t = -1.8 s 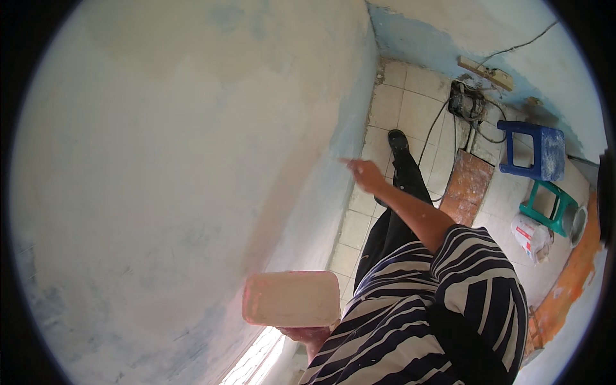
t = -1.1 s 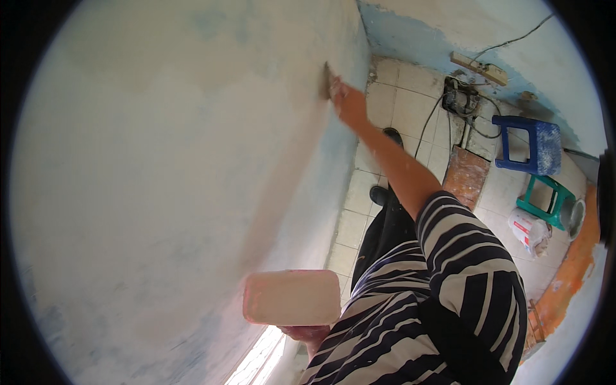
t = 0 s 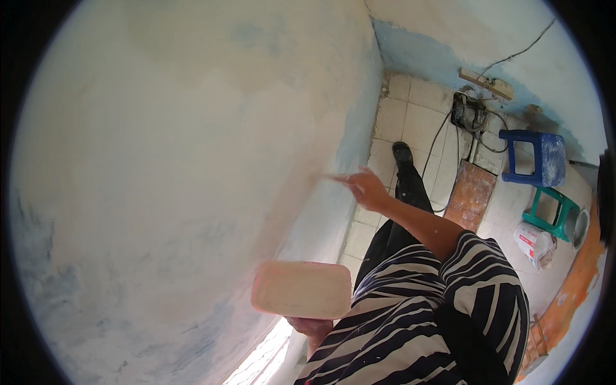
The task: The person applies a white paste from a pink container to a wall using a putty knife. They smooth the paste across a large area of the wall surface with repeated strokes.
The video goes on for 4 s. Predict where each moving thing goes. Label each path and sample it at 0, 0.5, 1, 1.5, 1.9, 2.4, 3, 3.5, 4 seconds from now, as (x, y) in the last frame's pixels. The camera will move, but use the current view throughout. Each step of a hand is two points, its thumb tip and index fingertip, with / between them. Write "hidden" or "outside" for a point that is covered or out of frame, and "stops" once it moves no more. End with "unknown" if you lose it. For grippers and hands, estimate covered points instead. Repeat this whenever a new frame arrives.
pink rectangular paste container: (301, 290) (301, 290) (322, 285) (408, 238) (480, 240) (486, 239) (479, 245) (376, 279) (298, 329)
red putty knife: (337, 178) (324, 183) (419, 230) (438, 250) (491, 268) (490, 283) (496, 262) (448, 181) (344, 82)
left hand: (286, 304)/(290, 288) (284, 311)/(290, 288) (291, 303)/(290, 274) (366, 261)/(388, 221) (453, 265)/(470, 218) (458, 270)/(474, 226) (433, 267)/(457, 222) (342, 302)/(350, 272) (274, 341)/(279, 321)
right hand: (350, 171)/(341, 161) (346, 193)/(330, 186) (444, 247)/(443, 225) (461, 266)/(446, 238) (501, 275)/(495, 260) (502, 288)/(496, 278) (508, 255)/(489, 231) (467, 165)/(447, 146) (351, 85)/(342, 73)

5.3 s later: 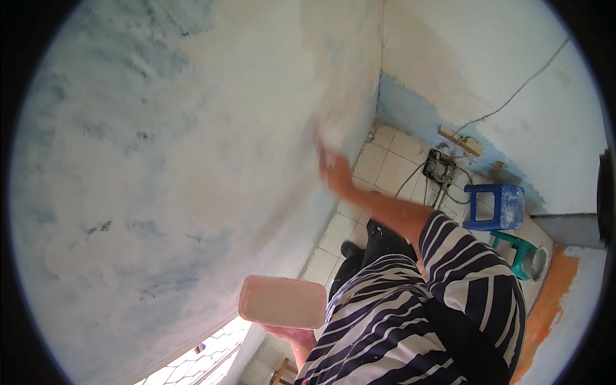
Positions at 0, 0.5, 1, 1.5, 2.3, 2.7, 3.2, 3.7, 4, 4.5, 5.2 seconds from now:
pink rectangular paste container: (282, 302) (289, 289) hidden hidden hidden hidden hidden hidden hidden (298, 252) (287, 271)
red putty knife: (319, 140) (328, 139) (328, 110) (332, 109) (364, 98) (376, 97) (362, 86) (353, 76) (374, 94) (361, 116) (346, 113)
left hand: (261, 313)/(264, 296) (261, 291)/(277, 267) unknown
right hand: (330, 148)/(328, 140) (333, 141)/(330, 131) (337, 127)/(335, 116) (334, 132)/(330, 125) (370, 96)/(367, 98) (373, 89)/(369, 89) (370, 63)/(362, 71) (362, 58)/(356, 60) (382, 75)/(377, 76) (364, 121)/(359, 113) (348, 117)/(350, 112)

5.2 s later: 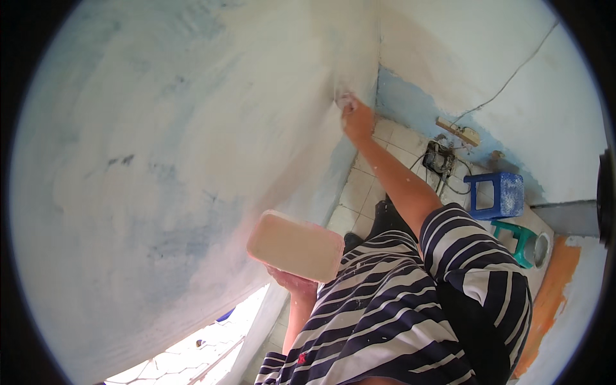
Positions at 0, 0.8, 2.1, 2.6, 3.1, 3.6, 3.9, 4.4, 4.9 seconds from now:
pink rectangular paste container: (295, 246) (363, 177) (418, 153) (414, 158) (418, 156) (406, 154) (391, 165) (348, 179) (321, 187)
red putty knife: (345, 100) (385, 144) (436, 123) (435, 129) (436, 128) (416, 145) (400, 147) (349, 169) (331, 186)
left hand: (264, 257)/(274, 238) (349, 189)/(342, 167) (401, 164)/(399, 144) (390, 170)/(391, 149) (397, 170)/(396, 146) (382, 170)/(379, 146) (360, 181)/(361, 157) (316, 195)/(324, 167) (291, 211)/(294, 178)
right hand: (346, 104)/(348, 99) (410, 154)/(397, 129) (444, 135)/(437, 126) (444, 138)/(430, 124) (444, 136)/(433, 123) (429, 155)/(410, 138) (408, 149)/(392, 140) (365, 176)/(340, 145) (347, 193)/(329, 170)

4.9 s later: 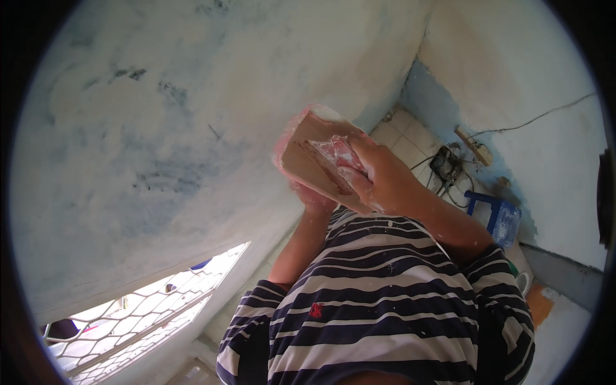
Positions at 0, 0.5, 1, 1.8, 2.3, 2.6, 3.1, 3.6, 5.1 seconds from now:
pink rectangular paste container: (325, 157) (325, 155) (334, 149) (334, 147) (334, 156) (343, 153) (386, 135) (415, 131) (272, 223)
red putty knife: (336, 158) (329, 150) (335, 150) (334, 150) (337, 145) (334, 163) (394, 124) (422, 123) (392, 48)
left hand: (288, 173)/(300, 141) (291, 165)/(307, 140) (292, 159)/(313, 132) (305, 156)/(314, 131) (293, 154)/(315, 134) (304, 154)/(325, 135) (352, 133)/(367, 116) (388, 134)/(388, 113) (236, 256)/(239, 233)
right hand: (351, 170)/(339, 141) (343, 161)/(331, 137) (349, 160)/(342, 143) (342, 163)/(331, 144) (347, 158)/(337, 143) (349, 174)/(338, 159) (408, 136)/(401, 123) (432, 128)/(417, 112) (393, 65)/(391, 54)

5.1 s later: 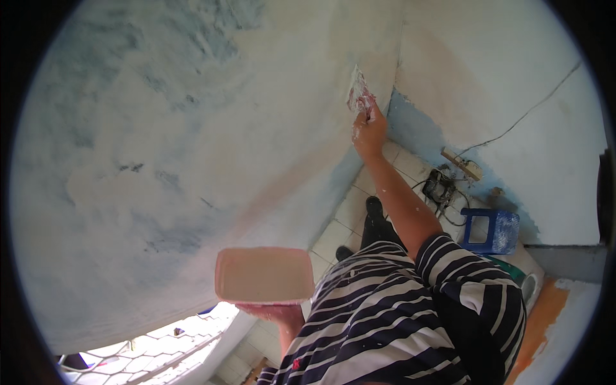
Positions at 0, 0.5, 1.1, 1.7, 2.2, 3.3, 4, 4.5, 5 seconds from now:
pink rectangular paste container: (265, 275) (243, 293) (253, 287) (258, 287) (261, 284) (390, 226) (413, 215) (418, 226) (417, 226)
red putty knife: (359, 94) (322, 105) (298, 163) (333, 172) (354, 145) (466, 172) (428, 195) (428, 224) (439, 209)
left hand: (235, 306)/(237, 285) (221, 322)/(219, 300) (225, 313)/(226, 293) (229, 315)/(231, 294) (230, 314)/(234, 290) (363, 212)/(390, 191) (389, 229)/(397, 200) (393, 241)/(401, 212) (389, 243)/(396, 216)
right hand: (361, 111)/(359, 101) (320, 121)/(322, 101) (308, 171)/(304, 155) (333, 170)/(327, 153) (350, 146)/(343, 138) (485, 183)/(487, 151) (441, 206)/(427, 190) (443, 226)/(429, 218) (448, 214)/(434, 206)

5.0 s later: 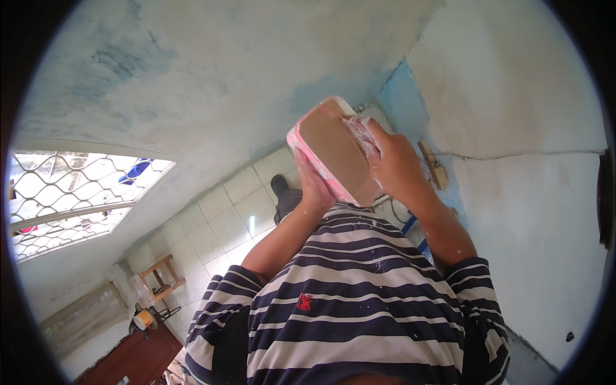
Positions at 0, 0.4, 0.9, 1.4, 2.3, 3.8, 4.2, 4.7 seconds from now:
pink rectangular paste container: (334, 151) (335, 152) (325, 147) (270, 141) (214, 125) (231, 125) (239, 131) (235, 134)
red putty knife: (360, 136) (361, 137) (337, 127) (275, 117) (230, 134) (229, 120) stops
left hand: (294, 147)/(319, 131) (293, 145)/(322, 130) (280, 140)/(313, 125) (226, 128)/(265, 111) (182, 125)/(212, 103) (205, 104)/(238, 99) (216, 105)/(247, 105) (210, 106)/(243, 105)
right hand: (369, 149)/(355, 128) (371, 156)/(358, 129) (351, 149)/(338, 125) (282, 135)/(284, 104) (232, 144)/(252, 119) (234, 131)/(238, 109) stops

